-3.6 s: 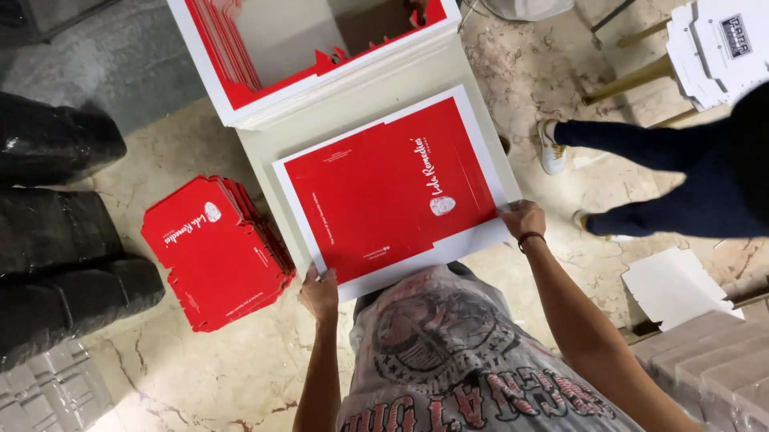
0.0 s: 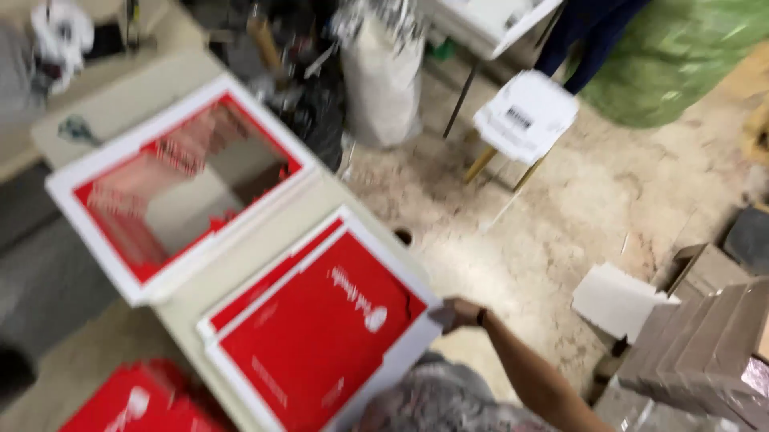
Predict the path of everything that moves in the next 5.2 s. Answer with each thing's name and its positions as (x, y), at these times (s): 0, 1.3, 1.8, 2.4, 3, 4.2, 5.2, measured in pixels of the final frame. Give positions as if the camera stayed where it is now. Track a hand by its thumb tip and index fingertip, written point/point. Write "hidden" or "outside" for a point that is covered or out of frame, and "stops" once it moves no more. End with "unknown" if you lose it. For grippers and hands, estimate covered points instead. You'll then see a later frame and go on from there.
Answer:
bunch of red die-cut box blanks: (322, 336) (325, 325) (307, 310) (326, 315) (321, 312) (321, 296) (331, 299)
left hand: (279, 408)/(241, 399) (381, 312)/(366, 263) (376, 303)/(364, 274) (359, 314)/(341, 271) (354, 314)/(337, 268) (369, 346)/(378, 303) (372, 345)/(376, 300)
right hand: (441, 335)/(433, 315) (361, 235)/(378, 248) (341, 237)/(361, 233) (334, 260)/(335, 255) (348, 238)/(347, 223) (382, 360)/(392, 353) (388, 343)/(391, 346)

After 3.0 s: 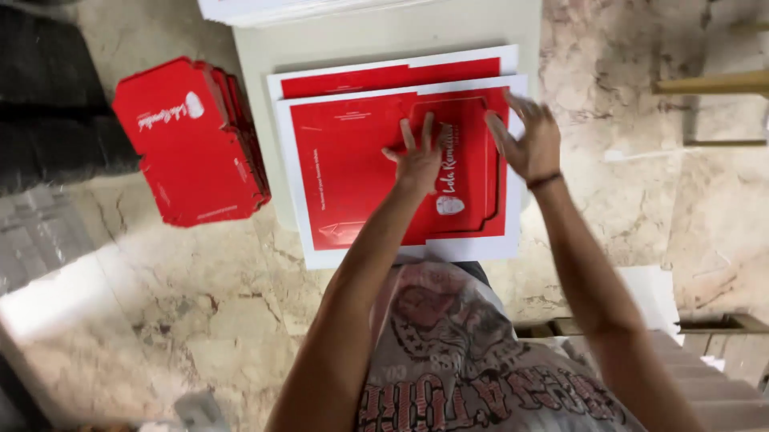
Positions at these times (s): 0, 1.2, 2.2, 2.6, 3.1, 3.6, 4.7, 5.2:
bunch of red die-cut box blanks: (396, 168) (409, 163) (415, 161) (412, 163) (405, 159) (410, 164) stops
left hand: (425, 194)/(443, 134) (418, 238)/(456, 207) (420, 231)/(455, 199) (416, 230)/(454, 200) (411, 225)/(452, 199) (402, 228)/(429, 198) (356, 247)/(393, 205) (361, 232)/(395, 198)
right hand: (487, 127)/(501, 103) (422, 270)/(434, 265) (435, 239)/(434, 237) (436, 232)/(437, 236) (421, 259)/(421, 254) (441, 251)/(434, 248) (364, 258)/(375, 259) (375, 260)/(373, 259)

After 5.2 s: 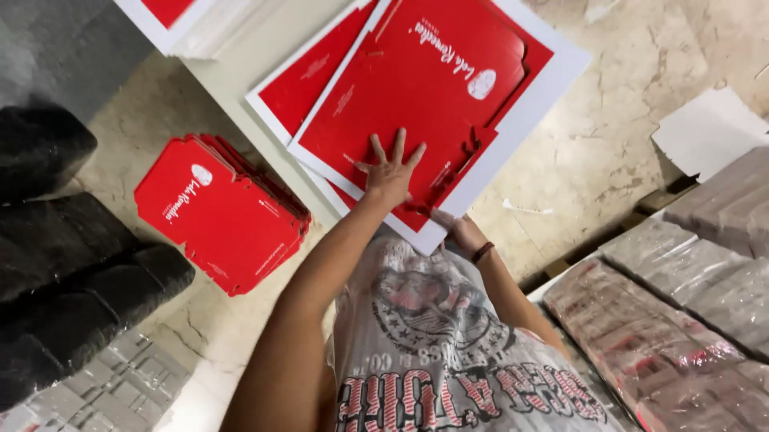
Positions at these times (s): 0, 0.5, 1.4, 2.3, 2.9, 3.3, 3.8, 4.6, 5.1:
bunch of red die-cut box blanks: (415, 102) (417, 95) (425, 152) (408, 111) (424, 94) (430, 87) (440, 101) (392, 103) (387, 109)
left hand: (405, 189)/(419, 138) (387, 186)/(399, 117) (374, 197)/(369, 186) (482, 179)/(491, 194) (529, 147)/(527, 86) (530, 129)/(526, 71) (359, 153)/(322, 136) (450, 132)/(413, 106) (505, 112)/(487, 52)
right hand: (433, 204)/(431, 207) (393, 210)/(397, 226) (508, 174)/(513, 176) (501, 132)/(517, 148) (521, 111)/(544, 105) (529, 102)/(539, 108) (520, 148)/(528, 143) (494, 97)/(533, 82) (499, 113)/(523, 98)

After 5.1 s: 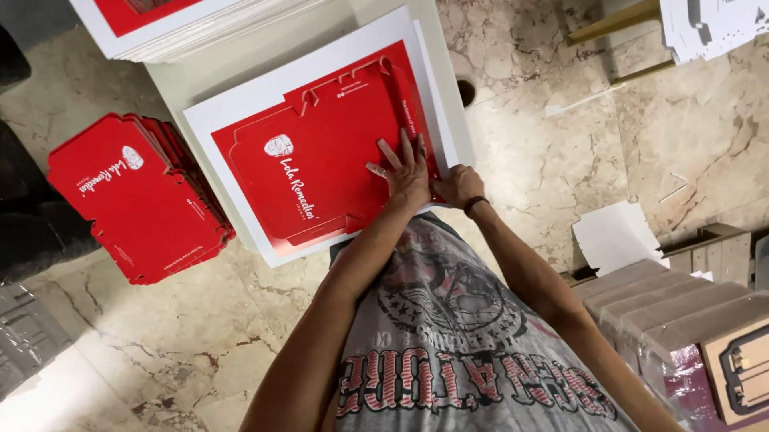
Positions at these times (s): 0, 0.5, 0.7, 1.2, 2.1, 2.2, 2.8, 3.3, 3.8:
bunch of red die-cut box blanks: (324, 156) (331, 152) (333, 158) (347, 164) (335, 162) (337, 167) (355, 156) (353, 164) (352, 165)
left hand: (425, 191)/(420, 137) (416, 187)/(415, 143) (419, 214)/(422, 151) (422, 219)/(433, 165) (425, 199)/(424, 153) (417, 198)/(416, 158) (374, 226)/(376, 175) (358, 219)/(374, 168) (349, 259)/(348, 216)
right hand: (424, 186)/(450, 178) (449, 180)/(445, 193) (444, 196)/(445, 211) (434, 212)/(439, 231) (420, 219)/(428, 233) (421, 234)/(424, 243) (399, 214)/(393, 229) (375, 228)/(375, 233) (372, 222)/(374, 240)

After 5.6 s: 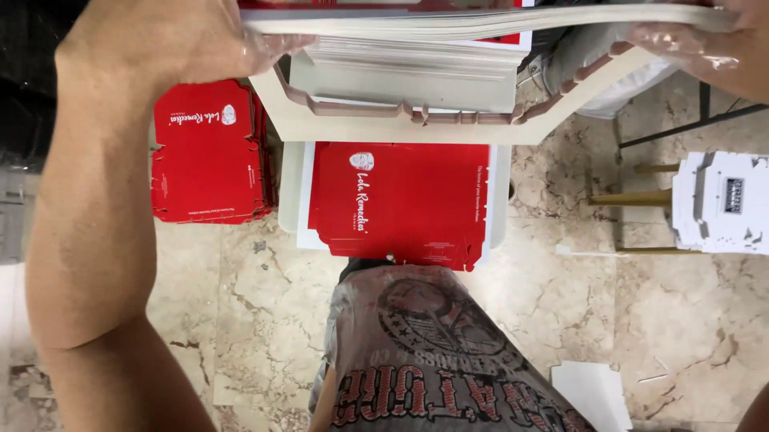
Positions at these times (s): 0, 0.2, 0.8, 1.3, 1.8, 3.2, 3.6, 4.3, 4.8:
bunch of red die-cut box blanks: (399, 204) (399, 204) (399, 204) (399, 204) (399, 204) (393, 198) (400, 188) (401, 193) (296, 147)
bunch of white and red cardboard offcut frames: (451, 60) (463, 60) (429, 157) outside outside (410, 25) stops
left hand: (295, 38)/(278, 29) (310, 58)/(300, 29) (335, 132)/(316, 139) outside (335, 52)/(344, 30) (354, 182)/(319, 160) (335, 211)/(328, 204) (314, 180)/(309, 142) (189, 119)/(173, 89)
right hand: (667, 29)/(631, 19) (607, 25)/outside (569, 154)/(556, 148) outside (475, 67)/(481, 46) (443, 234)/(471, 212) (486, 222)/(491, 213) (505, 189)/(503, 159) (365, 184)/(373, 166)

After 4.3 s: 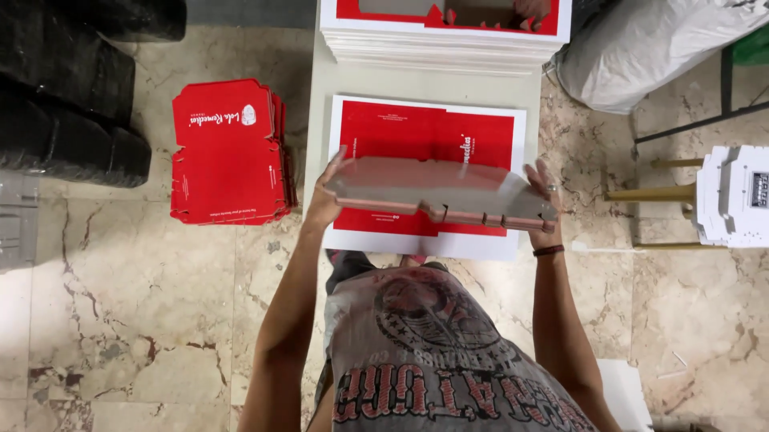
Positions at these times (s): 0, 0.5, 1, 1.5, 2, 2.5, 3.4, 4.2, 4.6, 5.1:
bunch of red die-cut box blanks: (439, 194) (337, 150) (139, 141) (210, 133) (224, 134) (221, 144) stops
bunch of red printed sheets with white borders: (425, 146) (425, 146) (425, 146) (425, 146) (425, 146) (425, 146) (435, 163) (418, 167) (422, 172) (409, 214)
left hand: (350, 183)/(346, 145) (229, 124)/(213, 94) (40, 42)/(40, 21) (211, 171)/(197, 142) (200, 200)/(179, 185) (181, 185)/(153, 166) (347, 210)/(334, 205) (366, 226)/(348, 210) (335, 217)/(321, 192) (321, 249)/(318, 246)
right hand: (550, 189)/(543, 158) (407, 186)/(413, 168) (251, 237)/(254, 230) (260, 232)/(272, 240) (239, 155)/(270, 157) (274, 202)/(279, 209) (515, 216)/(516, 219) (514, 217)/(525, 223) (507, 228)/(514, 238) (486, 270)/(485, 276)

